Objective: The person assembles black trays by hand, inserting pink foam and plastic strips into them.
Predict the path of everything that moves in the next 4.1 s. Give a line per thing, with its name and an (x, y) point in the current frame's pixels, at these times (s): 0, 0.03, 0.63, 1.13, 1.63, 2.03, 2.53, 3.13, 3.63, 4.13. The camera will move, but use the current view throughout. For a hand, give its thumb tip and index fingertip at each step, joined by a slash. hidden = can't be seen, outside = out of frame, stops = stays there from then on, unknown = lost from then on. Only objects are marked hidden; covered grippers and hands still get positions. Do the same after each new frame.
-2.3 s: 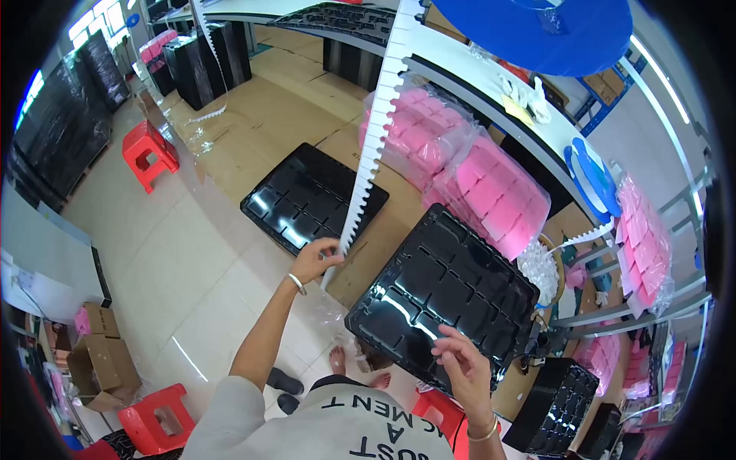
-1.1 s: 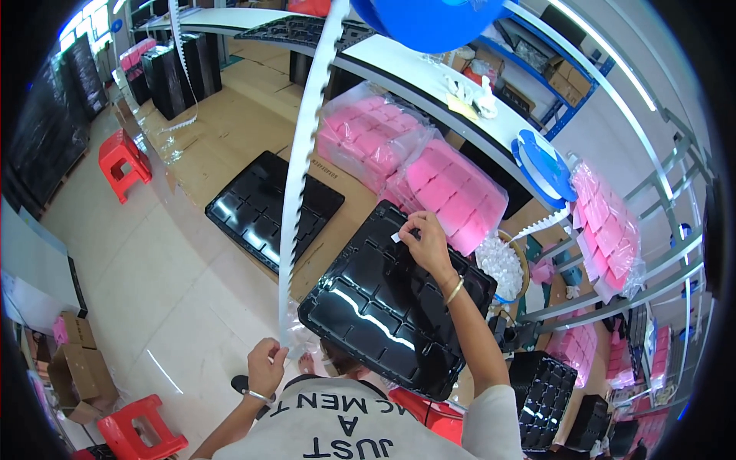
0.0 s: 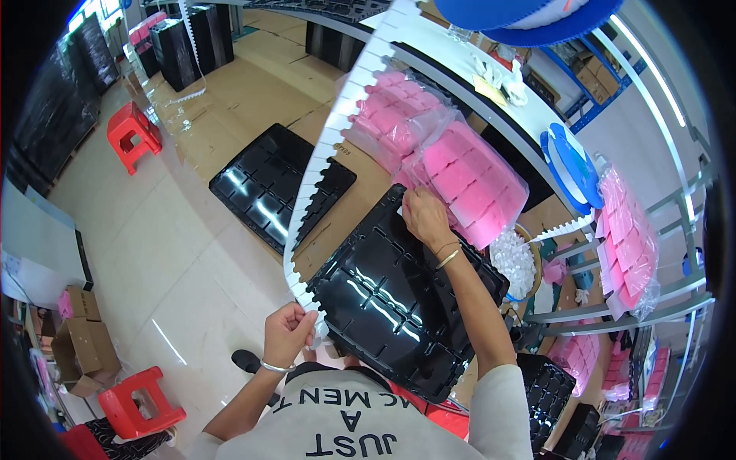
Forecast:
long white notched adhesive strip: (325, 149) (328, 152) (355, 157) (313, 174) (343, 177) (395, 199) (284, 186) (336, 191) (234, 246) (234, 228)
small white adhesive tab: (400, 210) (400, 211) (340, 315) hidden hidden hidden hidden hidden hidden hidden
small white adhesive tab: hidden hidden hidden (325, 336) (330, 306) (328, 306) hidden hidden hidden hidden
small white adhesive tab: hidden hidden hidden hidden hidden hidden hidden (348, 358) (435, 389) (430, 380)
left hand: (314, 313)/(311, 320) (314, 313)/(311, 320) (320, 314)/(316, 322) (321, 322)/(322, 331) (288, 330)/(287, 339) (301, 334)/(301, 336) (307, 328)/(305, 326) (341, 342)/(346, 345) (311, 357)/(309, 358) (328, 371)/(329, 366)
right hand: (407, 203)/(411, 202) (407, 203)/(411, 203) (350, 310)/(352, 306) (335, 331)/(339, 326) (339, 303)/(344, 301) (336, 301)/(342, 300) (318, 349)/(321, 342) (361, 355)/(364, 350) (442, 389)/(446, 388) (438, 376)/(442, 377)

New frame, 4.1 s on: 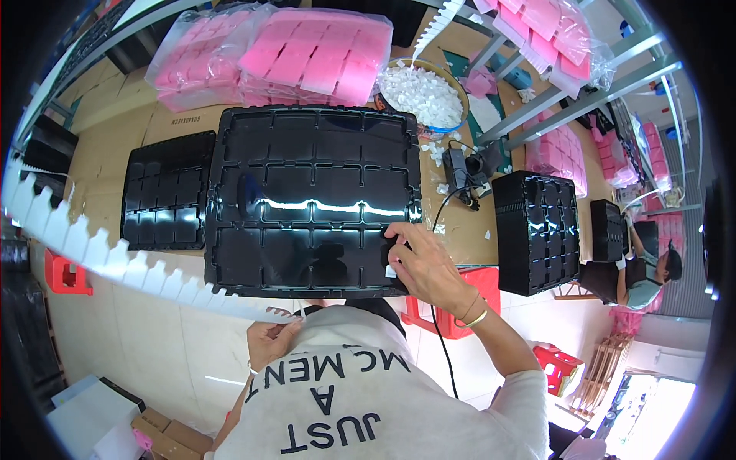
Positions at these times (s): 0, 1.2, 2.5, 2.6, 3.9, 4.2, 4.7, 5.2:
long white notched adhesive strip: (132, 273) (131, 246) (156, 193) (156, 192) (166, 198) (163, 199) (172, 192) (174, 210)
small white adhesive tab: (391, 271) hidden (393, 270) (394, 270) (444, 245) (446, 146) hidden hidden
left hand: (297, 323)/(296, 317) (287, 316)/(285, 307) (274, 319)/(275, 319) (276, 319)/(276, 319) (244, 264)/(238, 262) (242, 263)/(236, 261) (240, 257)/(232, 253) (238, 254)/(229, 251)
right hand: (397, 263)/(401, 261) (354, 321)/(343, 309) (401, 264)/(403, 261) (402, 263)/(404, 260) (452, 245)/(452, 242) (452, 142)/(452, 141) (429, 117)/(426, 106) (441, 153)/(436, 149)

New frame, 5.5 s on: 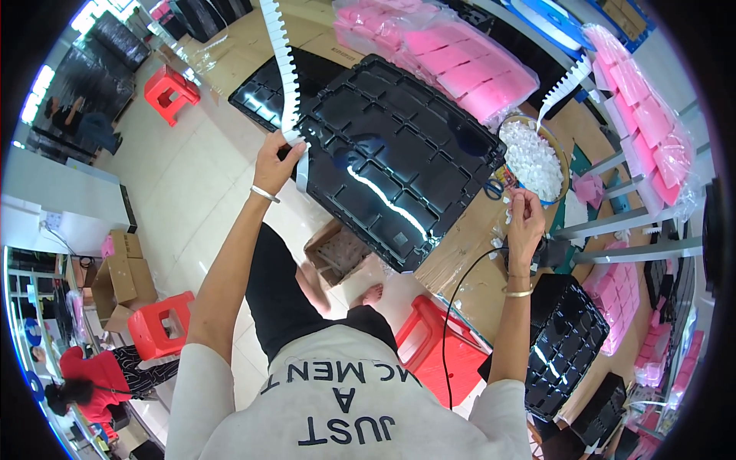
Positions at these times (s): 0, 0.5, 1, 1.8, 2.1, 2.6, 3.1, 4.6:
long white notched adhesive strip: (287, 78) (256, 50) (161, 19) (231, 31) (245, 37) (240, 24) outside outside
small white adhesive tab: hidden hidden (320, 192) (481, 152) (480, 154) hidden hidden hidden
left hand: (302, 146)/(297, 141) (325, 178)/(325, 180) (314, 172)/(325, 178) (263, 172)/(262, 170) (269, 164)/(266, 168) (276, 147)/(273, 149) (335, 63)/(341, 58) (396, 36)/(396, 35)
right hand: (518, 195)/(515, 194) (392, 209)/(392, 197) (329, 186)/(335, 181) (488, 151)/(491, 150) (489, 149)/(491, 149) (484, 149)/(486, 149) (541, 170)/(540, 167) (509, 96)/(508, 93)

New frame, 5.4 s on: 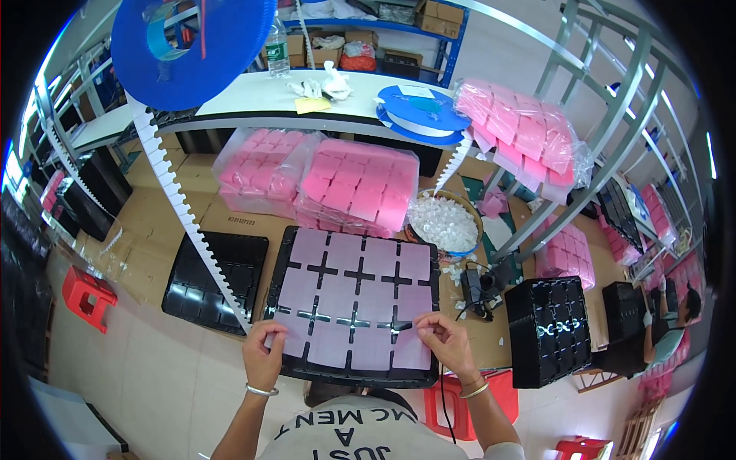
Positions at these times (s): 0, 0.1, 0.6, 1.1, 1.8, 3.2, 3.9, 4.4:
left hand: (282, 335)/(282, 331) (282, 341)/(281, 337) (281, 344)/(281, 340) (302, 248)/(273, 230) (301, 232)/(287, 233) (316, 297)/(315, 266) (282, 356)/(274, 329) (279, 351)/(259, 304)
right hand: (422, 331)/(420, 326) (422, 336)/(420, 331) (422, 342)/(422, 337) (426, 264)/(451, 243) (427, 254)/(441, 239) (404, 312)/(401, 284) (424, 358)/(434, 339) (416, 369)/(443, 325)

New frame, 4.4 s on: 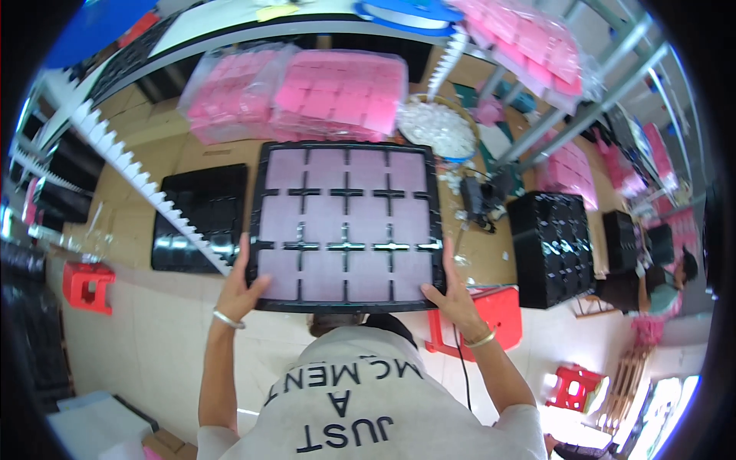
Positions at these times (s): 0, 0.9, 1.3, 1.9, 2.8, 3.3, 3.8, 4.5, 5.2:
long white notched adhesive strip: (136, 178) (136, 178) (136, 178) (136, 178) (136, 178) (136, 178) (136, 178) (128, 210) (226, 118)
black plastic tray: (346, 224) (347, 222) (302, 190) (137, 251) (203, 218) stops
pink slotted foam sheet: (346, 221) (350, 220) (295, 190) hidden hidden hidden hidden hidden hidden
small white adhesive tab: hidden hidden hidden hidden hidden hidden hidden (275, 312) (293, 164)
left hand: (273, 283)/(245, 234) (323, 310)/(302, 253) (226, 295)/(226, 274) (156, 292)/(160, 280) (210, 257)/(198, 276) (214, 251)/(197, 271) (239, 245)/(233, 233) (259, 305)/(262, 302) (270, 326)/(266, 330)
right hand: (423, 289)/(450, 238) (444, 283)/(456, 237) (442, 316)/(459, 217) (354, 265)/(333, 244) (379, 256)/(366, 244) unknown

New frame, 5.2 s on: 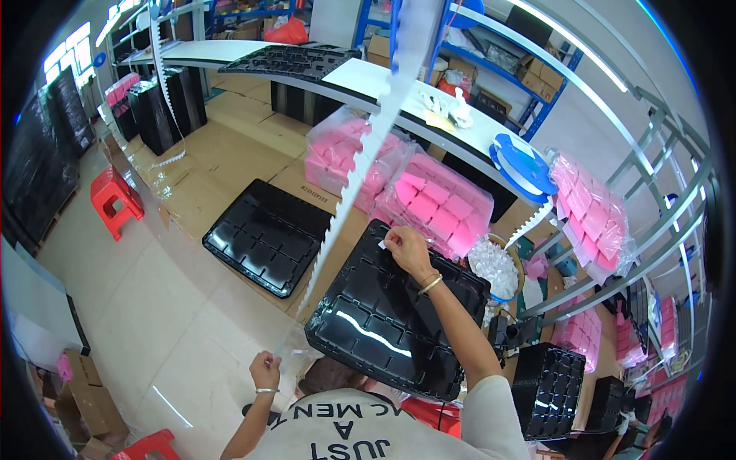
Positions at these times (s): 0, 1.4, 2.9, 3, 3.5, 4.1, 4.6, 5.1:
long white notched adhesive strip: (357, 178) (317, 192) (279, 240) (274, 235) (293, 209) (332, 216) (295, 209) (263, 209)
small white adhesive tab: hidden hidden (337, 328) (335, 329) (333, 327) (332, 363) hidden hidden
small white adhesive tab: hidden hidden hidden hidden hidden hidden (331, 372) (437, 388)
left hand: (278, 359)/(273, 359) (321, 333)/(317, 338) (312, 364)/(308, 364) (314, 354)/(310, 353) (319, 336)/(313, 336) (319, 345)/(311, 346) (316, 357)/(319, 354) (306, 378)/(302, 371)
right hand: (387, 243)/(390, 240) (379, 247)/(381, 245) (343, 325)/(345, 322) (342, 326)/(344, 323) (340, 324)/(342, 321) (339, 360)/(340, 357) (340, 375)/(341, 369) (444, 382)/(446, 384)

